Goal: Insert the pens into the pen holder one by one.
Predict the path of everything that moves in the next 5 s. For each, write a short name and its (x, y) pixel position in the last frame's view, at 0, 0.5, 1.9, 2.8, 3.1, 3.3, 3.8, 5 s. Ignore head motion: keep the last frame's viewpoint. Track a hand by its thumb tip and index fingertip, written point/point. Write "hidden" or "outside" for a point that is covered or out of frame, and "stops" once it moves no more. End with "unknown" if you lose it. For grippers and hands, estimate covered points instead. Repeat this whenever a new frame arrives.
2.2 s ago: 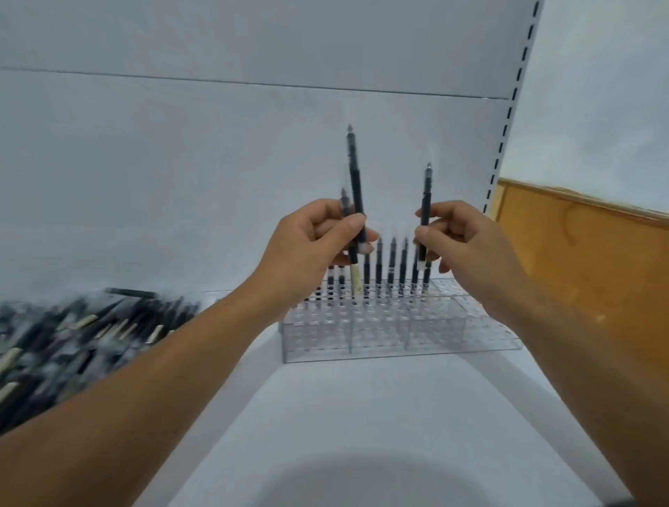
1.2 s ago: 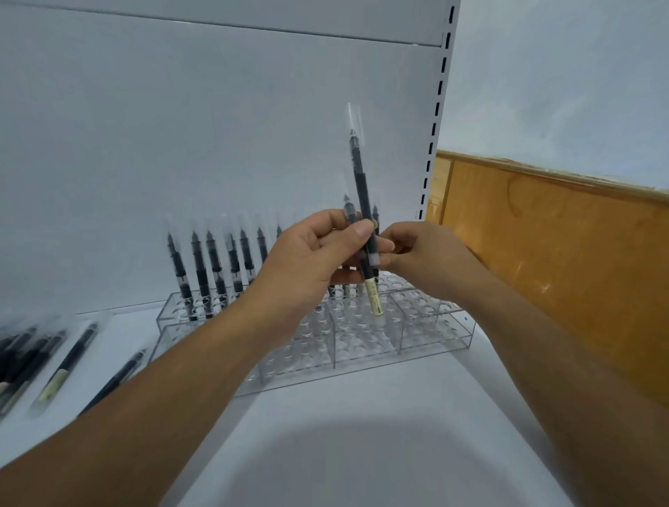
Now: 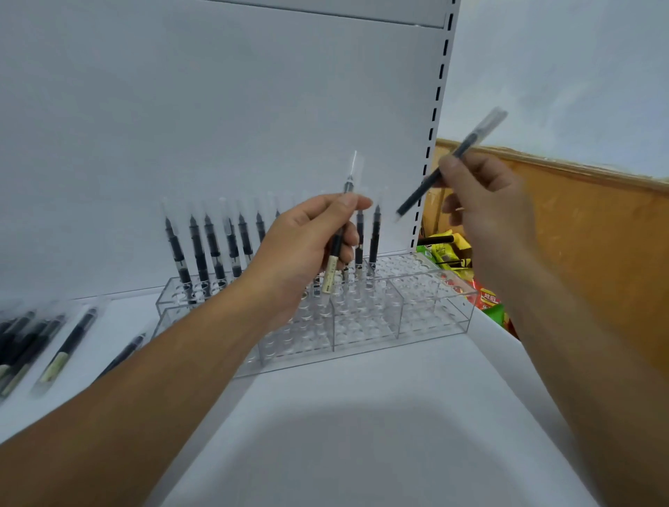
black pen with clear cap: (450, 165) (389, 229) (388, 238) stops
black pen with cream label: (342, 225) (345, 231) (460, 179) (410, 222) (402, 226) (402, 231) (399, 234) (399, 237)
black pen with clear cap: (121, 356) (121, 356) (121, 356) (121, 356) (121, 356) (121, 356) (121, 356) (63, 423)
left hand: (352, 199)/(372, 205) (361, 205)/(380, 214) (396, 268)/(387, 253) (316, 342)/(306, 280) (314, 344)/(305, 282) (310, 344)/(305, 278) (306, 341)/(297, 283) outside
right hand: (447, 160)/(440, 165) (381, 223)/(388, 225) (489, 146)/(476, 153) (404, 190)/(408, 195) (392, 197)/(405, 207) (389, 196)/(403, 207) (387, 229)/(401, 228) (59, 378)/(44, 389)

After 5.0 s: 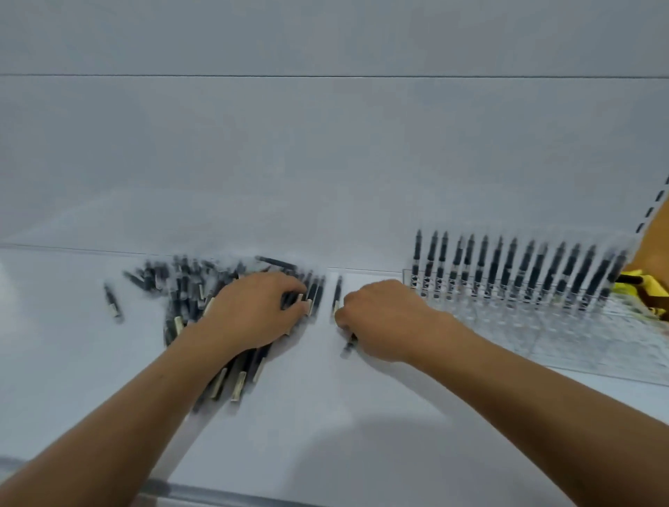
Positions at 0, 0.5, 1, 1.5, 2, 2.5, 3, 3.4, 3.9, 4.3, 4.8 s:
black pen with clear cap: (351, 343) (341, 340) (360, 351) (370, 347) (461, 293) (649, 251) (659, 247) (627, 269) (631, 279) stops
black pen with clear cap: hidden hidden (335, 302) (339, 303) (368, 249) (564, 305) (576, 317) (574, 321) (574, 323) (571, 319) (508, 255)
black pen with cream label: hidden hidden hidden (321, 310) (355, 263) (549, 310) (560, 330) (558, 334) (558, 334) (554, 330) (486, 275)
left hand: (309, 298)/(308, 288) (339, 290)/(310, 289) (340, 302)/(325, 292) (337, 308)/(324, 303) (362, 261)/(369, 260) (559, 320)/(565, 305) (575, 348)/(569, 329) (572, 350)/(570, 329) (576, 352)/(572, 329) (576, 346)/(565, 324) (495, 277)/(502, 260)
right hand: (360, 317)/(346, 321) (335, 346)/(329, 347) (369, 346)/(365, 340) (390, 354)/(382, 347) (465, 312)/(465, 298) (641, 256)/(636, 250) (651, 251)/(653, 244) (624, 269)/(632, 269) (624, 285)/(635, 289) (658, 271)/(652, 270) (502, 259)/(496, 260)

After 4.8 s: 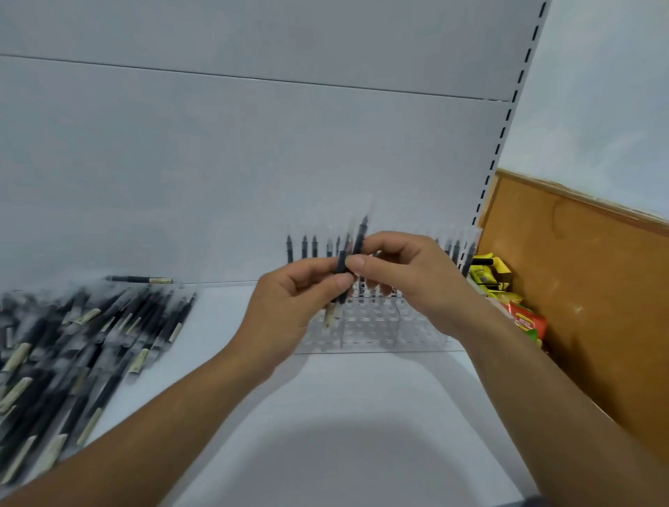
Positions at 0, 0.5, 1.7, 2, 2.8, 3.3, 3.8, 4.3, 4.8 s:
black pen with clear cap: (354, 256) (306, 239) (289, 273) stops
black pen with cream label: (339, 277) (253, 261) (269, 272) (271, 274) (314, 248) (302, 270) stops
left hand: (346, 278)/(352, 261) (259, 261)/(259, 246) (272, 272)/(271, 259) (276, 277)/(271, 261) (298, 305)/(281, 271) (295, 304)/(282, 269) (295, 312)/(279, 272) (98, 398)/(99, 331) (121, 383)/(118, 330)
right hand: (350, 260)/(348, 261) (302, 237)/(303, 234) (279, 269)/(289, 276) (294, 260)/(291, 258) (319, 228)/(321, 230) (297, 256)/(304, 255) (296, 264)/(305, 265) (120, 359)/(123, 333) (159, 348)/(163, 344)

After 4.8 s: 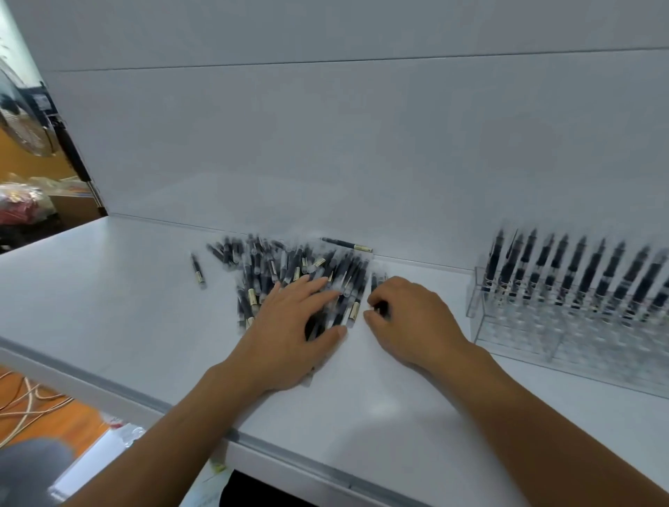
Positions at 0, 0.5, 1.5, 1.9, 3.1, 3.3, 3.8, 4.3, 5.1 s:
black pen with cream label: (376, 295) (381, 299) (375, 276) (373, 264) (542, 236) (533, 252) (525, 264) stops
black pen with clear cap: hidden hidden (316, 248) (319, 232) (505, 217) (510, 220) (525, 230) (608, 221) (542, 264)
black pen with clear cap: hidden hidden hidden (300, 231) (471, 227) (475, 230) (487, 238) (497, 245) (523, 256)
left hand: (347, 322)/(343, 281) (307, 270)/(294, 252) (321, 254)/(317, 248) (303, 233)/(306, 232) (477, 247)/(479, 236) (481, 251)/(482, 239) (490, 258)/(493, 246) (492, 261)/(498, 248) (513, 276)/(519, 258)
right hand: (367, 304)/(367, 301) (370, 303)/(381, 290) (375, 291)/(366, 285) (372, 287)/(367, 281) (536, 240)/(538, 233) (524, 253)/(531, 248) (538, 258)/(540, 256) (607, 214)/(604, 209) (540, 260)/(547, 253)

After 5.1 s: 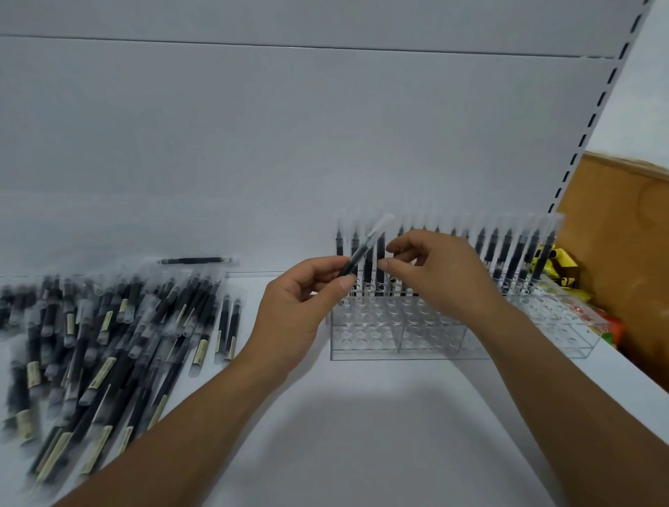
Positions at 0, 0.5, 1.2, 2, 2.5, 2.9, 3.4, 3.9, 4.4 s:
black pen with clear cap: (356, 257) (367, 257) (371, 258) (409, 245) (395, 262) stops
black pen with clear cap: hidden hidden hidden hidden hidden hidden (230, 322) (238, 325) (251, 305)
left hand: (351, 280)/(352, 261) (357, 282)/(360, 261) (359, 283)/(365, 260) (360, 292)/(339, 260) (359, 291)/(333, 258) (252, 319)/(252, 296) (191, 401)/(180, 340) (207, 312)/(197, 305) (202, 298)/(195, 299)
right hand: (378, 256)/(384, 247) (373, 250)/(380, 253) (370, 259)/(363, 251) (406, 226)/(410, 231) (388, 254)/(397, 261) (275, 283)/(270, 290) (235, 335)/(239, 352) (235, 336)/(250, 329) (245, 295)/(240, 290)

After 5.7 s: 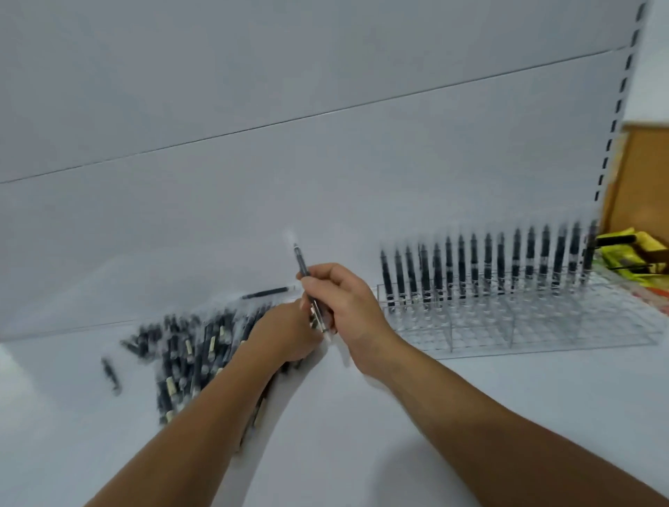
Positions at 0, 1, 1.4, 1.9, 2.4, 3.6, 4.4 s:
black pen with clear cap: (308, 284) (460, 247) (450, 267) stops
black pen with clear cap: hidden (403, 274) (419, 288) (427, 287) (475, 246) (461, 276) (461, 276)
black pen with clear cap: hidden (371, 269) (386, 278) (392, 279) (399, 268) (435, 259) (479, 266)
left hand: (316, 313)/(316, 311) (402, 270)/(399, 260) (418, 286)/(418, 274) (424, 284)/(425, 276) (394, 270)/(412, 282) (429, 284)/(437, 279) (451, 337)/(447, 290)
right hand: (302, 279)/(296, 278) (458, 244)/(461, 244) (444, 270)/(453, 272) (431, 275)/(428, 276) (474, 234)/(475, 232) (450, 239)/(452, 243) (476, 245)/(486, 249)

